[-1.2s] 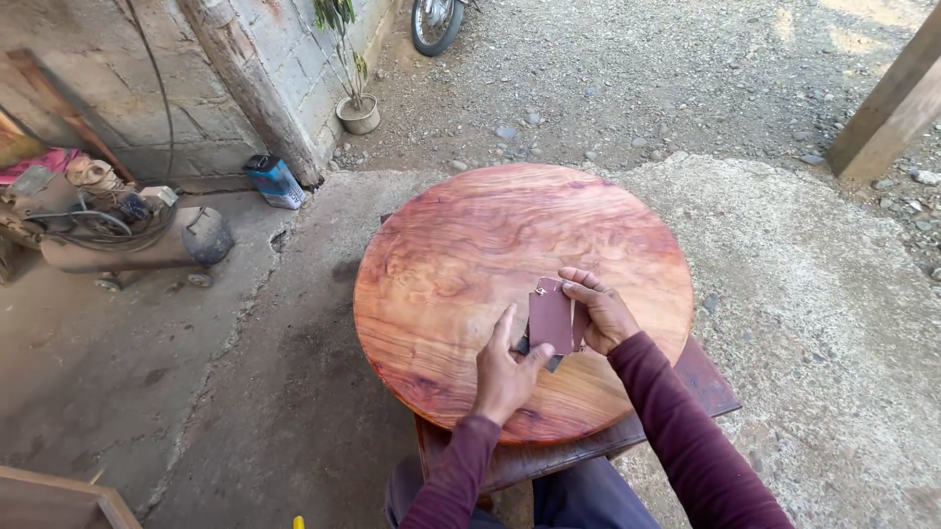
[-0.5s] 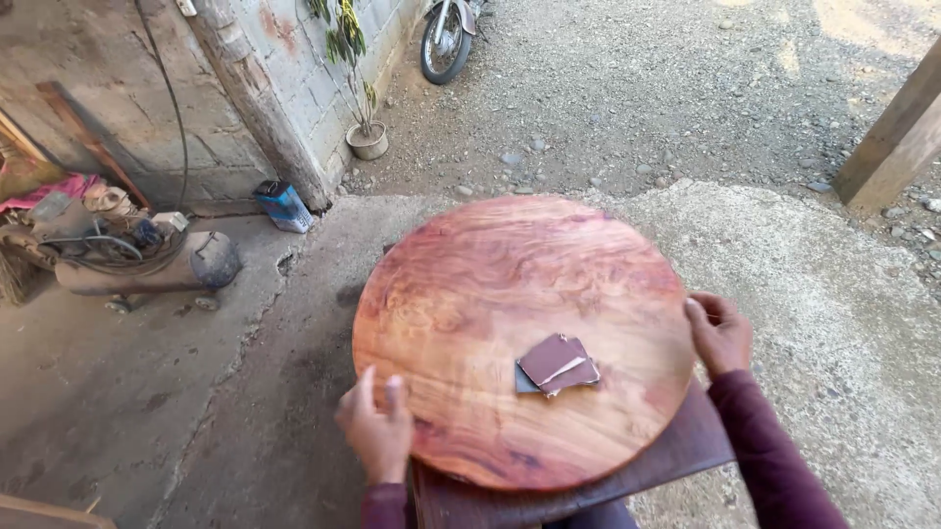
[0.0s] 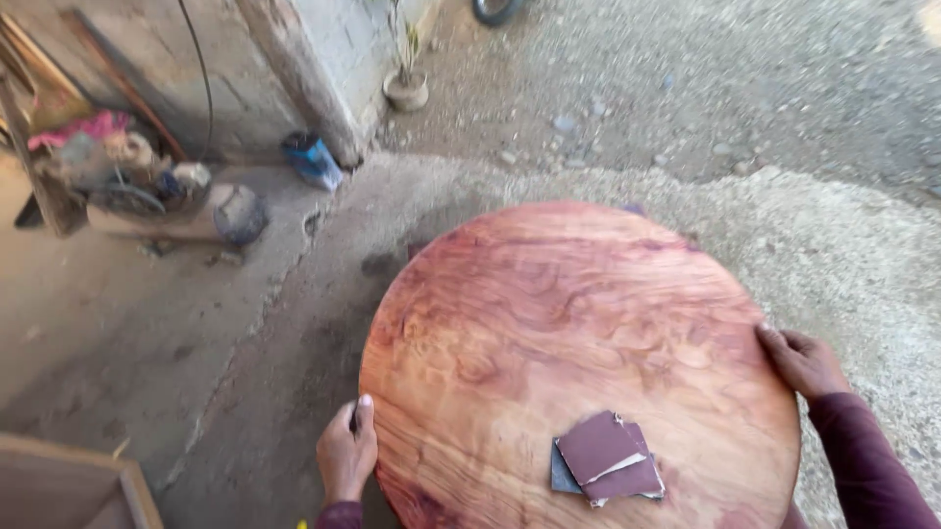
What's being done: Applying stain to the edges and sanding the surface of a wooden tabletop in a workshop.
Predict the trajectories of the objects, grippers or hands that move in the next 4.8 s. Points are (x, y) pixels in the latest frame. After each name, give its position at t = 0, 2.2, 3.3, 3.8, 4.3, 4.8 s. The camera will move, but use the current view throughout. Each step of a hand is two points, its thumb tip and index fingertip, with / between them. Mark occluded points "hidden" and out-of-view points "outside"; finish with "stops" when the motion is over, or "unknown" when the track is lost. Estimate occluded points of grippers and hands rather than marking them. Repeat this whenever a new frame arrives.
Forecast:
round wooden tabletop: (581, 389) (587, 424) stops
maroon sandpaper: (609, 457) (529, 441) (600, 467) (707, 404) (702, 464) (702, 464)
flat metal scraper blade: (563, 470) (563, 470) (563, 470) (594, 464) (539, 505) (402, 489)
left hand: (365, 398)/(364, 406) (528, 482)/(520, 417) (581, 470)/(574, 438) (575, 458)/(565, 422) (517, 499)/(514, 474) (426, 514)/(406, 474)
right hand: (759, 325)/(758, 344) (815, 525)/(840, 497) (594, 467)/(604, 400) (715, 396)/(733, 373) (554, 473)/(546, 475) (483, 528)/(489, 460)

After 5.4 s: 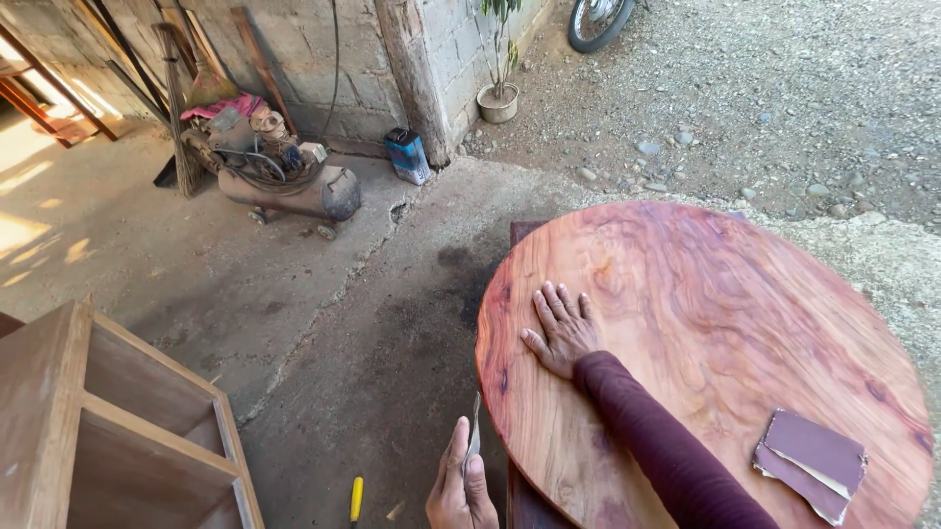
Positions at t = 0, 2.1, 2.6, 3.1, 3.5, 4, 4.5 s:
maroon sandpaper: (810, 463) (638, 422) (625, 418) (594, 321) (555, 443) (512, 325) (508, 299)
left hand: (472, 456)/(458, 426) (659, 448)/(647, 424) (647, 477)/(638, 423) (619, 346)/(619, 331) (577, 453)/(571, 423) (540, 337)/(537, 316) (517, 310)/(516, 301)

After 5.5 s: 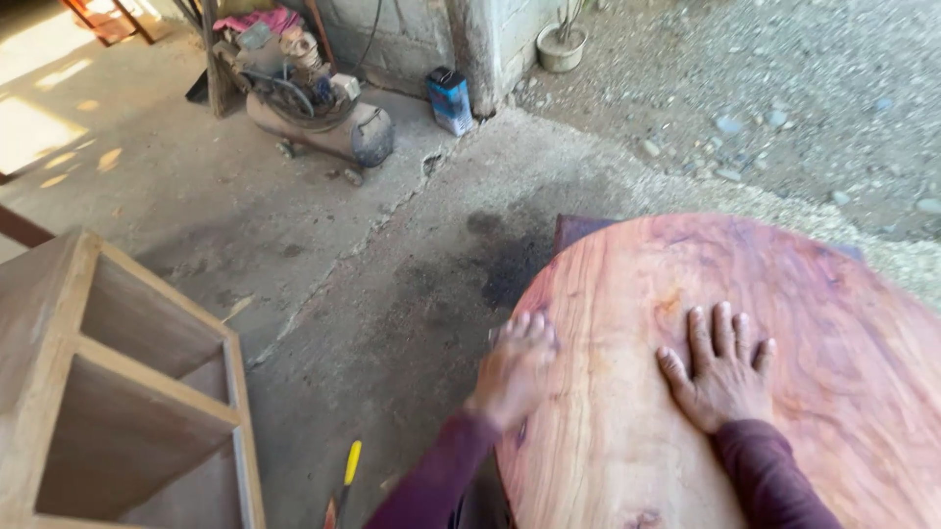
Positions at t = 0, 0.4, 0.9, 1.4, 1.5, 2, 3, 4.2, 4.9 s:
maroon sandpaper: (522, 338) (516, 313) hidden hidden hidden hidden (558, 269) (519, 310) (509, 309)
left hand: (552, 359)/(555, 351) (528, 320)/(538, 306) (542, 280)/(551, 269) (568, 261)/(580, 253) (550, 275)/(558, 261) (553, 303)/(569, 301) (576, 291)/(580, 280) (523, 319)/(531, 311) (517, 308)/(523, 294)

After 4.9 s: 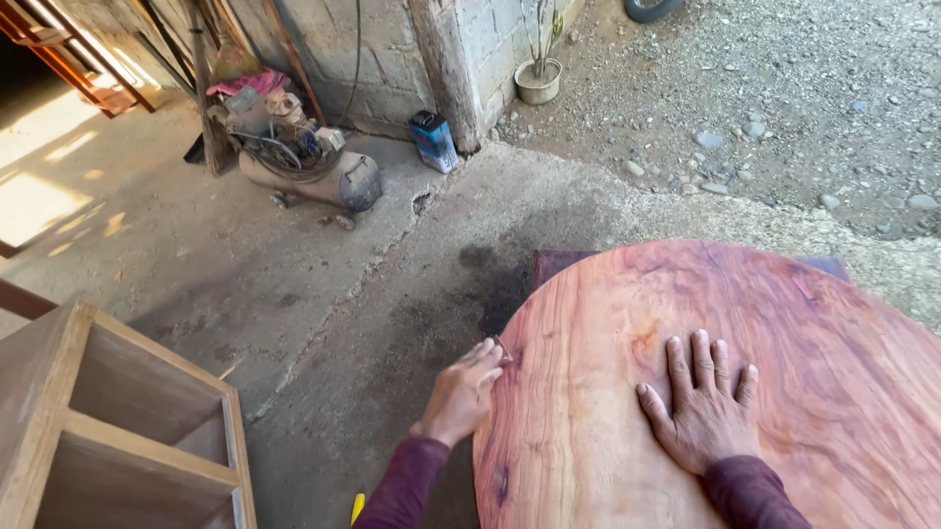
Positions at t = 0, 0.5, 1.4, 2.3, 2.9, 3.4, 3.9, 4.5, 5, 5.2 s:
maroon sandpaper: (493, 357) (509, 344) (540, 319) outside outside outside (578, 497) outside (593, 358) outside
left hand: (501, 356)/(507, 340) (523, 324)/(532, 315) (553, 341)/(562, 337) outside outside outside (564, 467)/(578, 468) outside (617, 402)/(600, 362) outside
right hand: (644, 387)/(678, 336) (641, 390)/(675, 340) (645, 391)/(682, 343) (668, 496)/(697, 436) (669, 493)/(696, 432) (671, 499)/(700, 438) (632, 492)/(620, 455) outside outside outside

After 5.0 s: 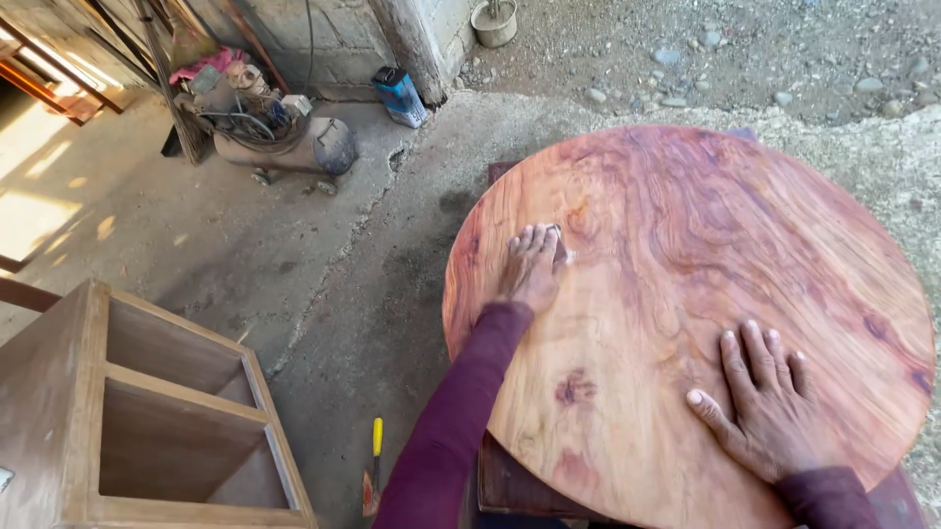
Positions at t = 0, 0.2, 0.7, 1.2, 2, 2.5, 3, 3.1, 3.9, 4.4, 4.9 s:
maroon sandpaper: (547, 247) (557, 456) (539, 320) (527, 169) (532, 270) (523, 178) (505, 201) (508, 197) (519, 383) (532, 332) (549, 247)
left hand: (572, 278)/(555, 251) (566, 462)/(565, 423) (556, 345)/(543, 303) (544, 181)/(539, 167) (545, 295)/(544, 266) (535, 195)/(526, 171) (519, 212)/(511, 191) (521, 211)/(512, 191) (527, 396)/(525, 360) (551, 356)/(548, 321) (569, 280)/(566, 250)
right hand: (700, 400)/(733, 336) (685, 403)/(729, 331) (687, 400)/(724, 332) (711, 396)/(718, 362) (712, 387)/(717, 354) (691, 384)/(724, 338) (712, 407)/(735, 360) (697, 412)/(736, 359) (695, 407)/(733, 341) (690, 399)/(728, 334) (686, 403)/(725, 339)

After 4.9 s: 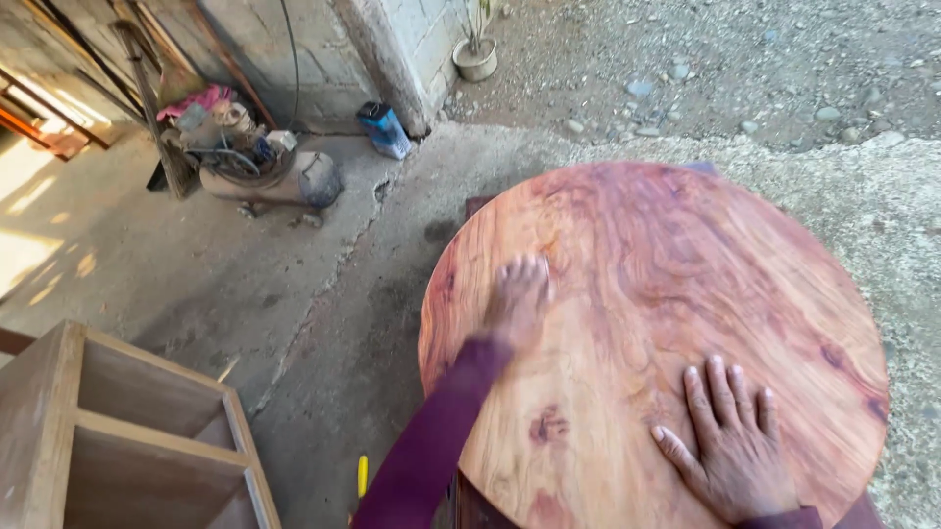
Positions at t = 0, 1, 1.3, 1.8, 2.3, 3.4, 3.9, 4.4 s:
maroon sandpaper: (529, 278) (539, 222) (559, 268) (574, 270) (565, 303) (556, 218) (547, 300) (536, 286)
left hand: (550, 310)/(546, 281) (555, 243)/(553, 223) (570, 297)/(570, 273) (593, 299)/(586, 269) (581, 329)/(577, 297) (565, 222)/(563, 193) (554, 312)/(558, 275) (549, 295)/(549, 266)
right hand: (662, 436)/(698, 371) (676, 416)/(687, 386) (652, 417)/(687, 358) (666, 416)/(694, 359) (666, 412)/(693, 355) (676, 412)/(686, 378) (675, 423)/(689, 384) (655, 408)/(691, 359)

